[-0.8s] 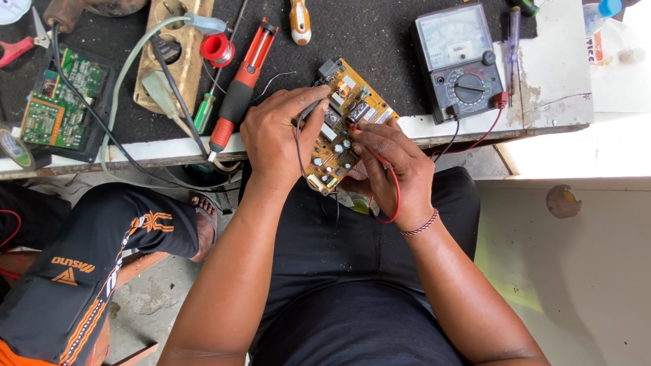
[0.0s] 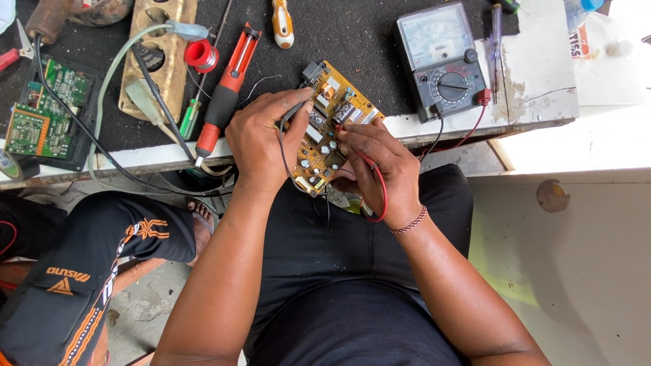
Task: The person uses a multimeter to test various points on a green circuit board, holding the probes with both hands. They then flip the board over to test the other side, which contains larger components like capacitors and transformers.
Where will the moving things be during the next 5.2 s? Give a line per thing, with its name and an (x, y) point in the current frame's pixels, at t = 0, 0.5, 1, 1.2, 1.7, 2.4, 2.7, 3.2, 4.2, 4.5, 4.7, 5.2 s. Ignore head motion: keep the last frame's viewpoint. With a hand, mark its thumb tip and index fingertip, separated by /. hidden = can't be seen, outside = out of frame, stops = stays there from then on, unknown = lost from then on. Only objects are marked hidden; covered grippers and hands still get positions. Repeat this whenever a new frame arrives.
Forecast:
red multimeter probe: (362, 156) (362, 155) (363, 155) (362, 152) (360, 148) (367, 135) (372, 132) (385, 109) (377, 67) (372, 63) (368, 66) (367, 61)
black multimeter probe: (294, 110) (294, 110) (294, 108) (294, 107) (293, 107) (291, 113) (289, 113) (292, 99) stops
left hand: (308, 101)/(314, 92) (309, 100)/(313, 93) (307, 103)/(312, 94) (307, 100)/(312, 91) (314, 98)/(316, 86) (306, 105)/(305, 93) (306, 108)/(303, 94) (311, 94)/(309, 81) (299, 88)/(303, 73) stops
right hand: (343, 144)/(338, 136) (343, 145)/(339, 135) (342, 145)/(339, 134) (343, 143)/(340, 131) (344, 142)/(341, 130) (368, 133)/(349, 127) (373, 132)/(353, 126) (376, 114)/(371, 105) (371, 62)/(368, 66) (362, 60)/(362, 66) (362, 60)/(360, 63) (356, 55)/(357, 66)

